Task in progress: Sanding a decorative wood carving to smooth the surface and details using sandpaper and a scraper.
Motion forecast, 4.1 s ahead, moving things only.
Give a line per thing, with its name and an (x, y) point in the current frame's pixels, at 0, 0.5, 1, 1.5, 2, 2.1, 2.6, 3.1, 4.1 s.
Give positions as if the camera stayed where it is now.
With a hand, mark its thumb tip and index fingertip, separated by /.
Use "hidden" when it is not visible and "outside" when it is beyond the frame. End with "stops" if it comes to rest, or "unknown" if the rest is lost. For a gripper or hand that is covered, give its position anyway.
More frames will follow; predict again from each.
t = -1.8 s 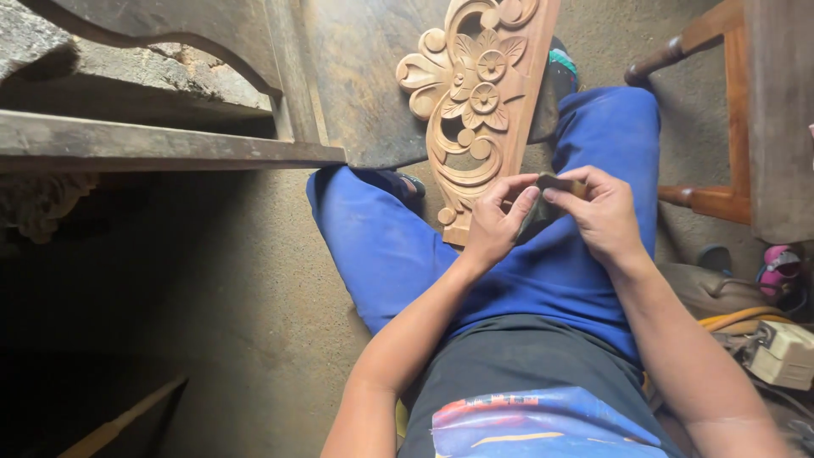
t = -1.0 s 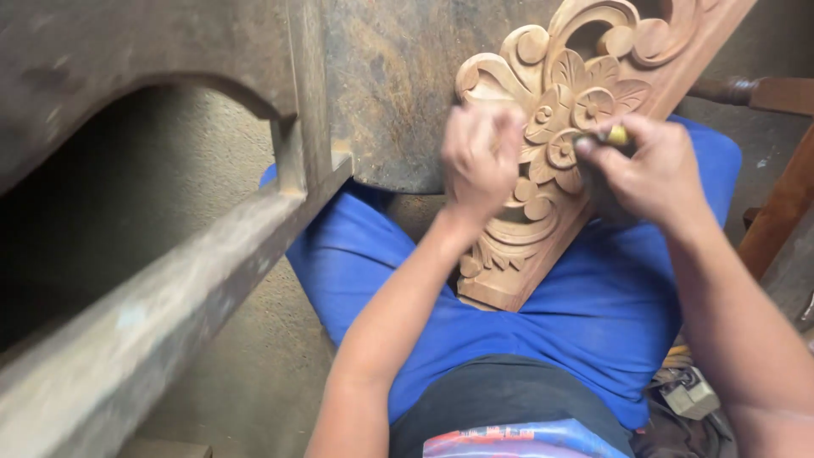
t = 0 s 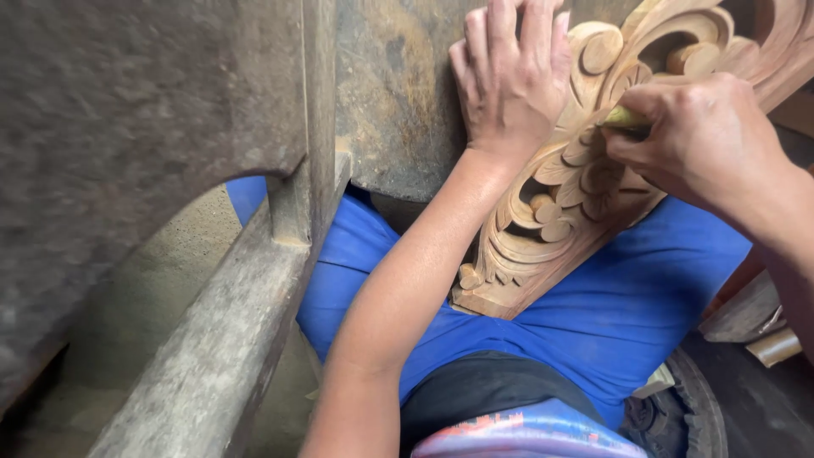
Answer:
carved wooden floral panel: (604, 150) (626, 160) (702, 198) (690, 236) (628, 187) (623, 182) (636, 187) (638, 188) (639, 221)
gray sandpaper with yellow backing: (621, 122) (651, 201) (739, 307) (750, 295) (631, 122) (622, 126) (613, 129) (702, 169) (609, 332)
left hand: (566, 16)/(546, 5) (576, 24)/(555, 18) (605, 189)/(613, 166) (600, 225)/(593, 202) (536, 95)/(532, 61) (532, 93)/(532, 59) (532, 97)/(533, 64) (537, 93)/(537, 61) (582, 344)/(578, 326)
right hand: (622, 128)/(668, 132) (614, 154)/(629, 148) (763, 276)/(786, 268) (751, 273)/(759, 260) (624, 132)/(655, 126) (625, 129)/(659, 124) (638, 139)/(647, 126) (652, 132)/(681, 141) (612, 326)/(622, 307)

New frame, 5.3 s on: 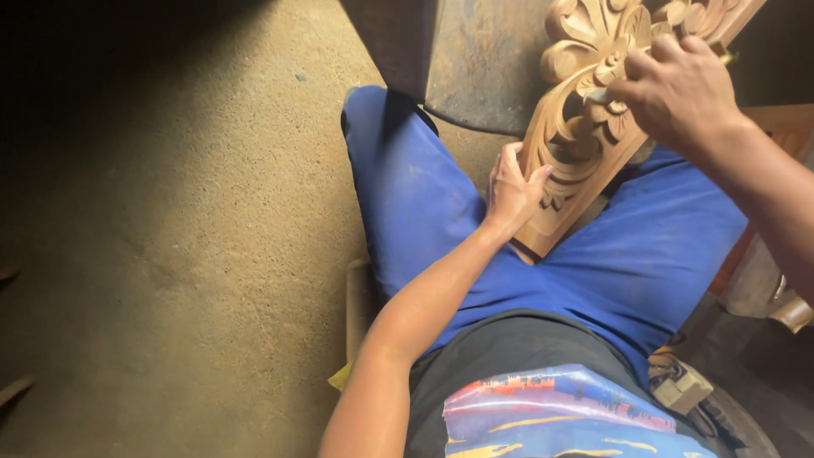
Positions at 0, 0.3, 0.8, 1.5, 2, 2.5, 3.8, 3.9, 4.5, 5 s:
carved wooden floral panel: (623, 79) (626, 76) (631, 76) (623, 83) (661, 73) (655, 66) (638, 72) (632, 71) (624, 75) (624, 75)
gray sandpaper with yellow backing: (608, 93) (610, 93) (625, 92) (686, 150) (642, 190) (667, 98) outside outside outside hidden
folded reddish-brown sandpaper: (807, 256) (807, 256) (807, 256) (807, 256) (807, 256) (807, 256) (807, 256) (807, 256) outside (683, 185)
left hand: (549, 169)/(521, 147) (549, 171)/(525, 152) (549, 168)/(521, 151) (543, 167)/(517, 152) (626, 151)/(620, 130) (645, 18)/(642, 17) outside outside outside (705, 145)/(696, 153)
right hand: (624, 99)/(611, 95) (629, 87)/(630, 89) (643, 88)/(625, 88) (647, 151)/(646, 126) (631, 165)/(632, 153) (664, 94)/(672, 94) outside outside outside (684, 168)/(690, 173)

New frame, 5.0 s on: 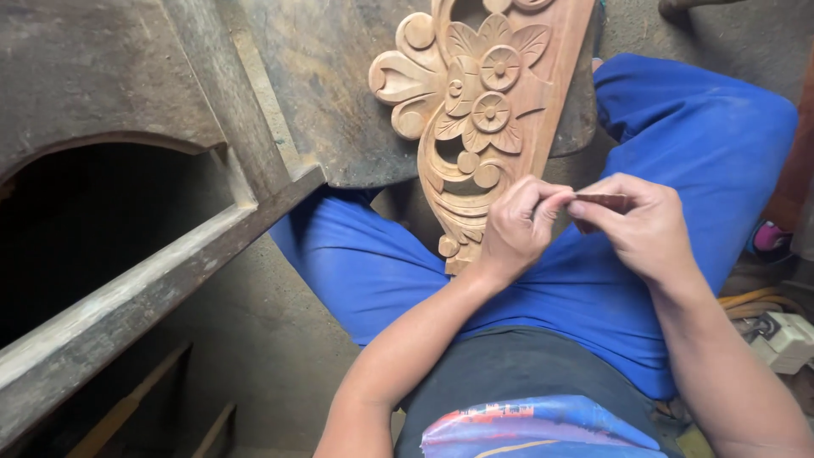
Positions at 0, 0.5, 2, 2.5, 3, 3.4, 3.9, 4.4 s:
folded reddish-brown sandpaper: (598, 205) (544, 92) (544, 143) (531, 152) (553, 159) (545, 149) (602, 119) hidden
left hand: (563, 193)/(565, 197) (434, 39)/(419, 30) (427, 34)/(414, 26) (430, 40)/(412, 42) (438, 43)/(413, 35) (438, 47)/(419, 44) (435, 41)/(413, 33) (427, 35)/(417, 30)
right hand: (567, 208)/(578, 210) (511, 100)/(529, 105) (505, 117)/(522, 139) (502, 125)/(518, 146) (505, 144)/(515, 161) (505, 140)/(521, 149) (547, 100)/(557, 112) (538, 41)/(533, 47)

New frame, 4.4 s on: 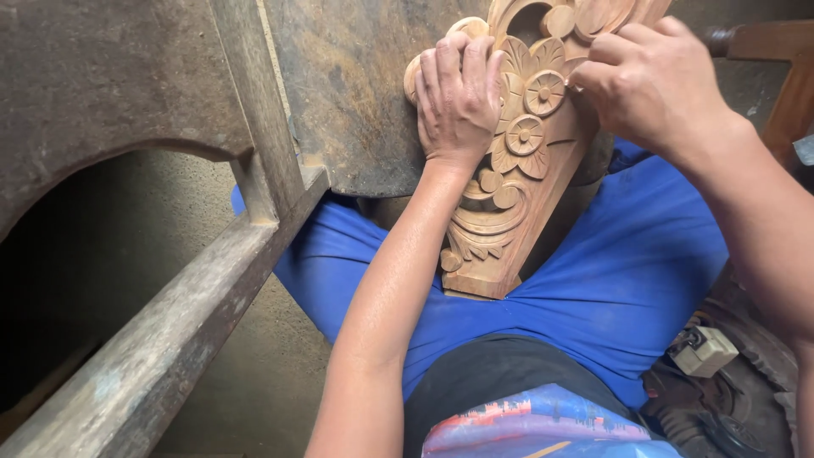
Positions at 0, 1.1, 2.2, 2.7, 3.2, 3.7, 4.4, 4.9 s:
carved wooden floral panel: (532, 114) (532, 116) (528, 113) (527, 115) (530, 109) (535, 111) (542, 108) (542, 74)
folded reddish-brown sandpaper: hidden (618, 91) (664, 32) (625, 101) (636, 78) outside (668, 6) (670, 99)
left hand: (498, 52)/(486, 44) (495, 50)/(485, 50) (492, 52)/(481, 47) (491, 46)/(479, 47) (493, 43)/(482, 41) (496, 44)/(487, 46) (503, 42)/(492, 39) (490, 30)/outside
right hand: (594, 75)/(588, 80) (609, 100)/(640, 109) (634, 56)/(657, 87) (598, 80)/(621, 96) (620, 49)/(649, 73) outside/(690, 4) outside/(649, 41) (675, 54)/(666, 69)

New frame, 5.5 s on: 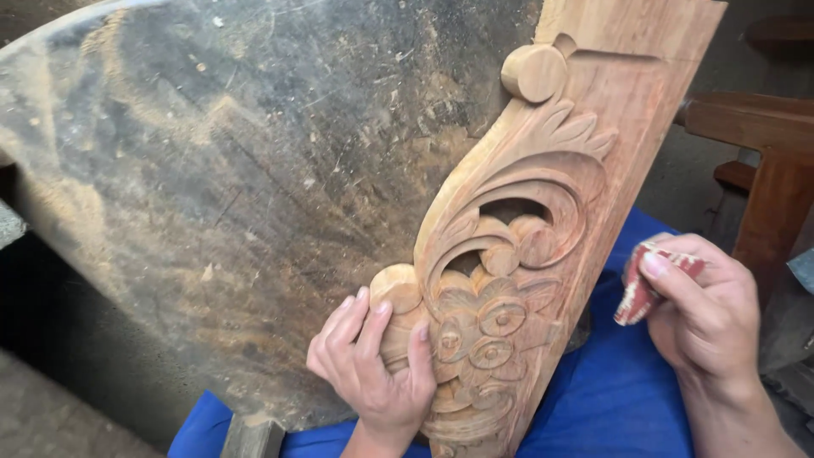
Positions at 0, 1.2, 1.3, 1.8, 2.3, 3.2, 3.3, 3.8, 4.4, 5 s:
carved wooden floral panel: (496, 333) (491, 382) (493, 381) (503, 383) (502, 381) (482, 392) (482, 392) (482, 392) (482, 392) (463, 381)
folded reddish-brown sandpaper: (651, 277) (586, 427) (582, 433) (768, 399) outside hidden hidden hidden hidden hidden
left hand: (419, 329)/(384, 308) (350, 407)/(335, 383) (356, 405)/(335, 383) (365, 410)/(346, 390) (366, 410)/(351, 386) outside outside outside outside (305, 432)/(306, 397)
right hand: (648, 263)/(643, 267) (572, 426)/(574, 434) (562, 434)/(565, 438) (787, 389)/outside outside outside outside outside (508, 432)/(497, 437) (422, 414)/(414, 418)

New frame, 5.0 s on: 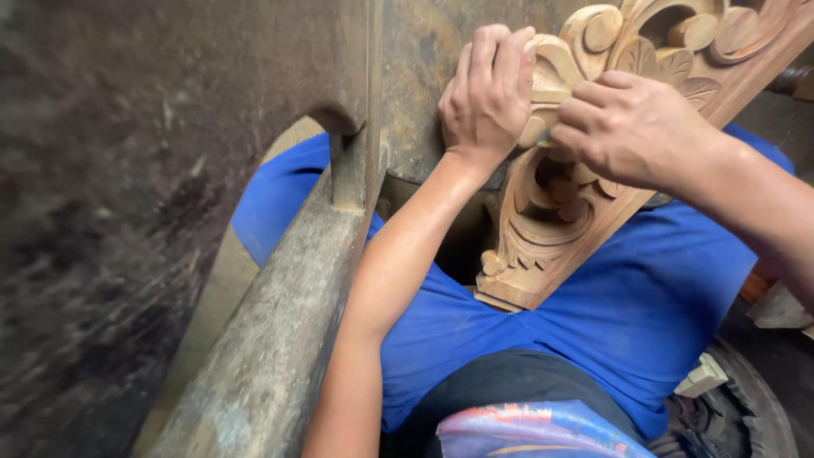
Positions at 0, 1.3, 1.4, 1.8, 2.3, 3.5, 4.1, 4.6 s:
carved wooden floral panel: (613, 130) (625, 134) (632, 131) (629, 132) (633, 131) (627, 117) (633, 128) (657, 200)
gray sandpaper with yellow backing: (549, 140) (652, 98) (661, 94) (592, 125) (661, 33) (735, 290) (615, 273) (792, 306)
left hand: (526, 53)/(521, 42) (534, 49)/(526, 40) (533, 50)/(525, 39) (533, 51)/(525, 44) (539, 47)/(526, 38) (533, 284)/(502, 251) (538, 271)/(516, 242) (554, 347)/(519, 330)
right hand: (580, 130)/(574, 128) (607, 103)/(584, 110) (584, 122)/(568, 126) (609, 123)/(597, 102) (662, 35)/(657, 16) (744, 232)/(740, 241) (632, 267)/(622, 254) (781, 251)/(808, 243)

